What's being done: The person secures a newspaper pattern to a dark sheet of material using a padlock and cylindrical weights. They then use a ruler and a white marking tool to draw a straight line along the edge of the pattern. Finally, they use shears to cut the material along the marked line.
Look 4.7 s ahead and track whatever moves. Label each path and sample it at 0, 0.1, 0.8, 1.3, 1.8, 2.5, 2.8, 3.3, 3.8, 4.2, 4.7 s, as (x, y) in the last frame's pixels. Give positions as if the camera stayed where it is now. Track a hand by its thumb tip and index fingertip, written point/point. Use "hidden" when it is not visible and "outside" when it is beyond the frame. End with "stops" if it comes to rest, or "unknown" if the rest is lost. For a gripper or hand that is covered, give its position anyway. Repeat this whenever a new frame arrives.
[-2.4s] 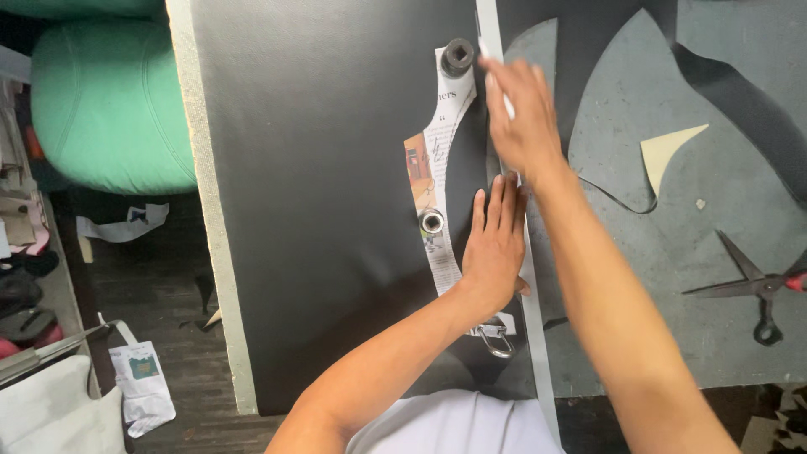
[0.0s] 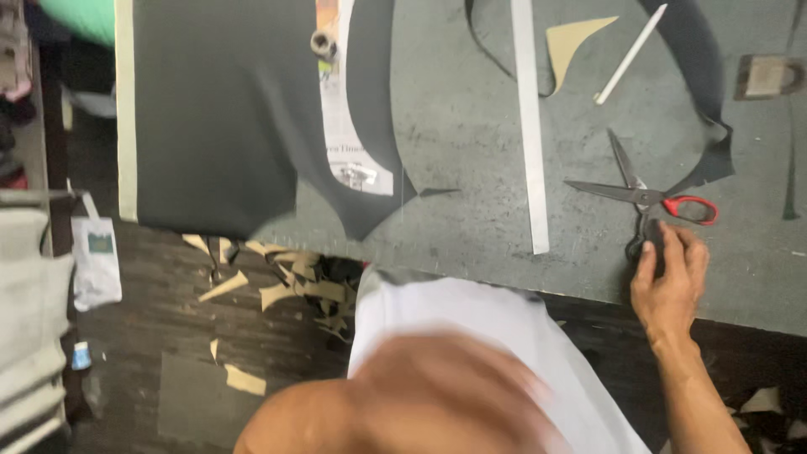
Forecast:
shears with red and black handles: (641, 197) (641, 197) (623, 234) (416, 292) (402, 270) (402, 269) (399, 261) (398, 255) (399, 247) (398, 239) (400, 240)
large dark sheet of material: (246, 113) (246, 113) (246, 113) (254, 93) (252, 100) (248, 101) (246, 100) (242, 98) (239, 97) stops
left hand: (464, 391)/(469, 399) (422, 340)/(423, 343) (279, 185)/(285, 167) (337, 228)/(343, 210) stops
right hand: (643, 247)/(664, 223) (642, 252)/(665, 223) (607, 285)/(650, 249) (394, 344)/(404, 328) (373, 316)/(391, 303) (374, 314)/(389, 306) (370, 306)/(388, 298) (368, 297)/(386, 290) (368, 287)/(386, 283) (365, 280)/(386, 277) (368, 279)/(388, 277)

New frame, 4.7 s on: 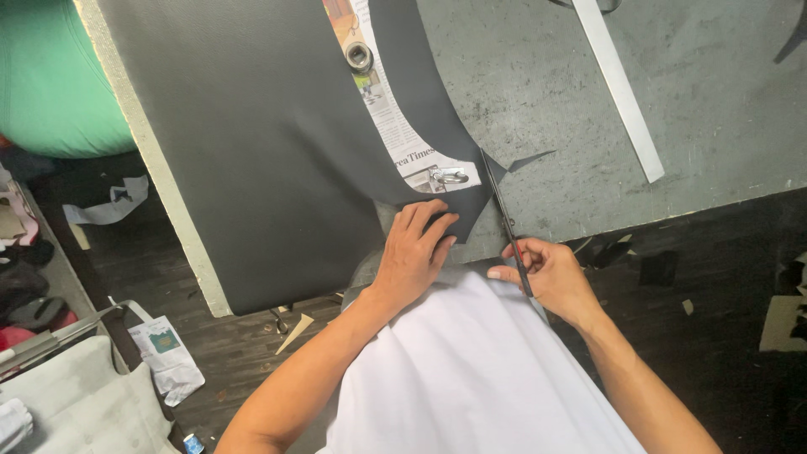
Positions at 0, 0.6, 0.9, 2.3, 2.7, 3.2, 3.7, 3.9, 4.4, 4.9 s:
shears with red and black handles: (507, 222) (525, 222) (538, 235) (582, 199) (581, 171) (578, 162) (577, 160) (575, 160) (578, 161) (572, 164)
large dark sheet of material: (290, 146) (286, 145) (288, 145) (314, 185) (325, 198) stops
left hand: (450, 241)/(454, 217) (447, 238)/(451, 217) (427, 207)/(419, 187) (448, 195)/(437, 195) (467, 227)/(448, 226) stops
right hand: (491, 274)/(506, 264) (504, 270)/(513, 260) (524, 285)/(531, 269) (614, 243)/(609, 220) (636, 204)/(618, 178) (638, 193)/(613, 172) (634, 189)/(620, 165) (631, 188)/(618, 165) (632, 190)/(626, 165) (621, 198)/(618, 172)

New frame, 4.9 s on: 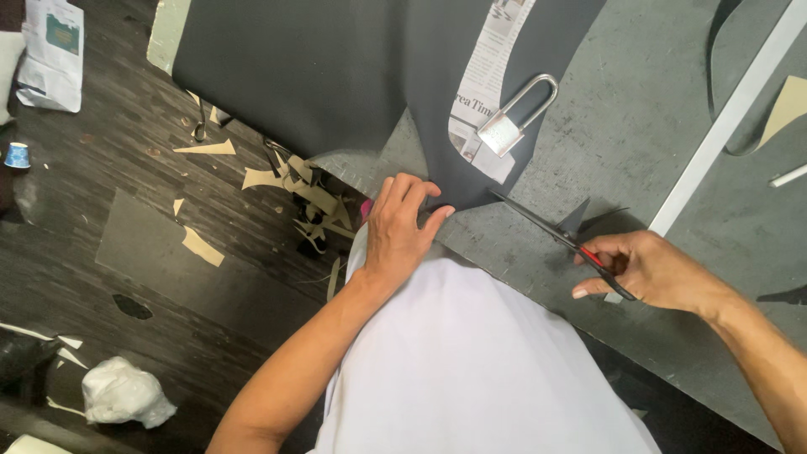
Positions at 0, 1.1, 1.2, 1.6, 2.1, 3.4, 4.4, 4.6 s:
shears with red and black handles: (564, 238) (551, 236) (551, 235) (542, 231) (530, 225) (504, 223) (481, 226) (474, 229)
large dark sheet of material: (359, 69) (359, 67) (358, 67) (357, 66) (357, 66) (355, 66) (350, 61) (349, 53)
left hand: (449, 212)/(435, 194) (449, 212)/(435, 194) (449, 212)/(435, 195) (448, 213)/(435, 193) (448, 212)/(435, 193) (448, 212)/(435, 193) (435, 208)/(433, 195) (432, 207)/(432, 195)
right hand: (571, 296)/(585, 275) (555, 290)/(564, 265) (553, 291)/(566, 268) (544, 285)/(556, 261) (537, 284)/(545, 257) (500, 281)/(514, 263) (464, 276)/(483, 268) (455, 279)/(474, 269)

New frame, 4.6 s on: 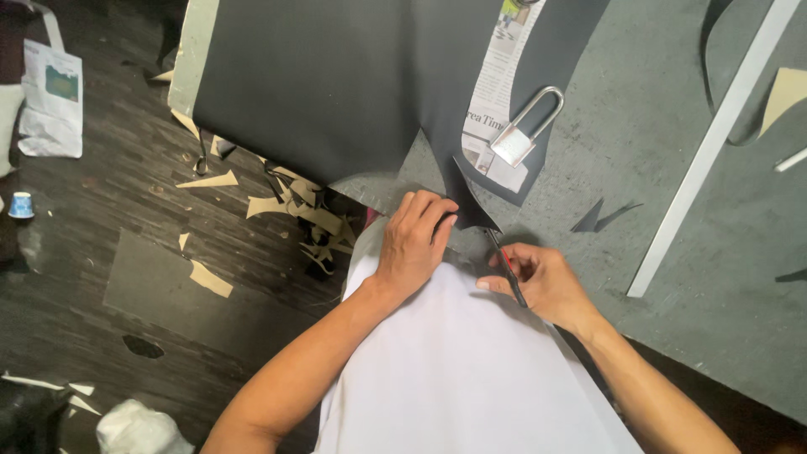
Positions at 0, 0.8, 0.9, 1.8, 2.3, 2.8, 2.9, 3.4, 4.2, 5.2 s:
shears with red and black handles: (493, 237) (461, 250) (458, 247) (440, 249) (436, 248) (430, 246) (429, 242) (426, 240) (436, 185) (437, 165)
large dark sheet of material: (366, 82) (361, 26) (365, 21) (369, 10) (371, 10) (371, 9) (370, 9) (372, 10) outside outside
left hand: (453, 219)/(453, 208) (418, 132)/(415, 119) (412, 126)/(409, 113) (404, 128)/(394, 121) (401, 130)/(392, 123) (401, 131)/(392, 125) (401, 131)/(392, 124) (401, 132)/(393, 124) (401, 132)/(393, 122) (493, 9)/outside
right hand: (481, 287)/(497, 276) (430, 282)/(448, 275) (428, 282)/(445, 275) (406, 271)/(426, 266) (402, 262)/(419, 259) (395, 253)/(415, 262) (393, 250)/(416, 262) (391, 240)/(422, 260) (393, 209)/(410, 214) (392, 187)/(408, 195)

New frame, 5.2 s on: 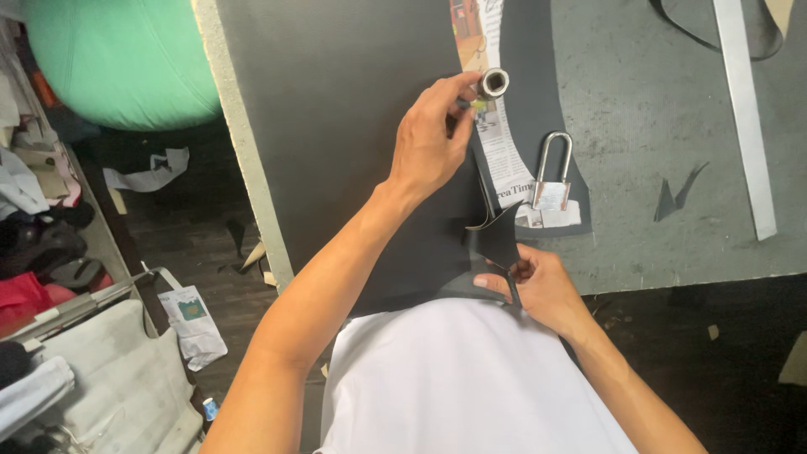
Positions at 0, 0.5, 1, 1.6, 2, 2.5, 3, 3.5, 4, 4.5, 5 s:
shears with red and black handles: (499, 240) (499, 242) (548, 303) (591, 292) (581, 277) (573, 270) (571, 267) (569, 269) (565, 270) (558, 274) (551, 278)
large dark sheet of material: (366, 154) (366, 155) (370, 157) (380, 170) (388, 183) (390, 188) (388, 189) (387, 185) (384, 185) stops
left hand: (469, 115)/(476, 75) (443, 175)/(438, 154) (464, 242)/(495, 224) (482, 275)/(492, 259) (488, 228)/(501, 188) (490, 223)/(499, 187) stops
right hand: (477, 282)/(491, 275) (482, 293)/(505, 290) (560, 360)/(570, 332) (605, 352)/(602, 324) (611, 336)/(597, 314) (601, 323)/(587, 300) (595, 322)/(584, 299) (586, 323)/(587, 302) (579, 326)/(579, 305) (568, 332)/(571, 308) (559, 336)/(561, 316)

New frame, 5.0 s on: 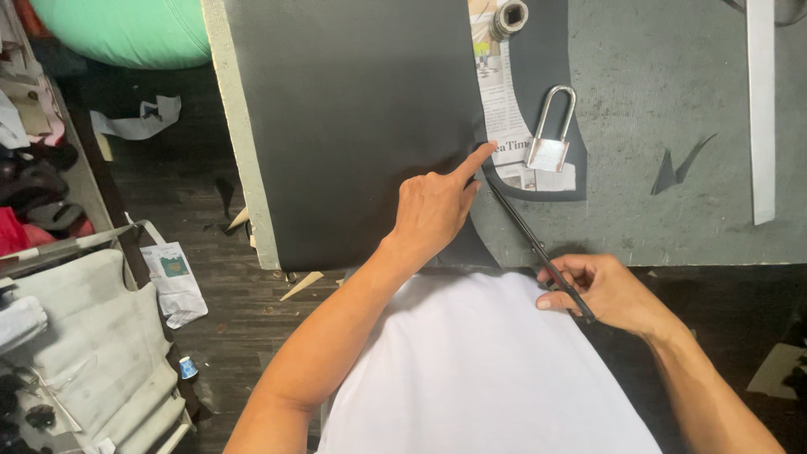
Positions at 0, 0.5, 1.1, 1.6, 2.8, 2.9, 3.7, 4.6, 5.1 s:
shears with red and black handles: (537, 247) (526, 251) (515, 248) (509, 241) (504, 238) (503, 237) (500, 234) (500, 231) (498, 226)
large dark sheet of material: (368, 124) (364, 122) (363, 121) (361, 120) (360, 116) stops
left hand: (475, 185)/(488, 140) (476, 187)/(489, 142) (477, 187)/(489, 141) (474, 187)/(444, 125) (471, 190)/(439, 126) stops
right hand: (538, 305)/(544, 287) (520, 309)/(529, 292) (503, 304)/(512, 292) (497, 297)/(506, 285) (490, 292)/(497, 279) (488, 291)/(496, 277) (487, 289)/(495, 280) (484, 285)/(494, 274) (482, 280)/(492, 269)

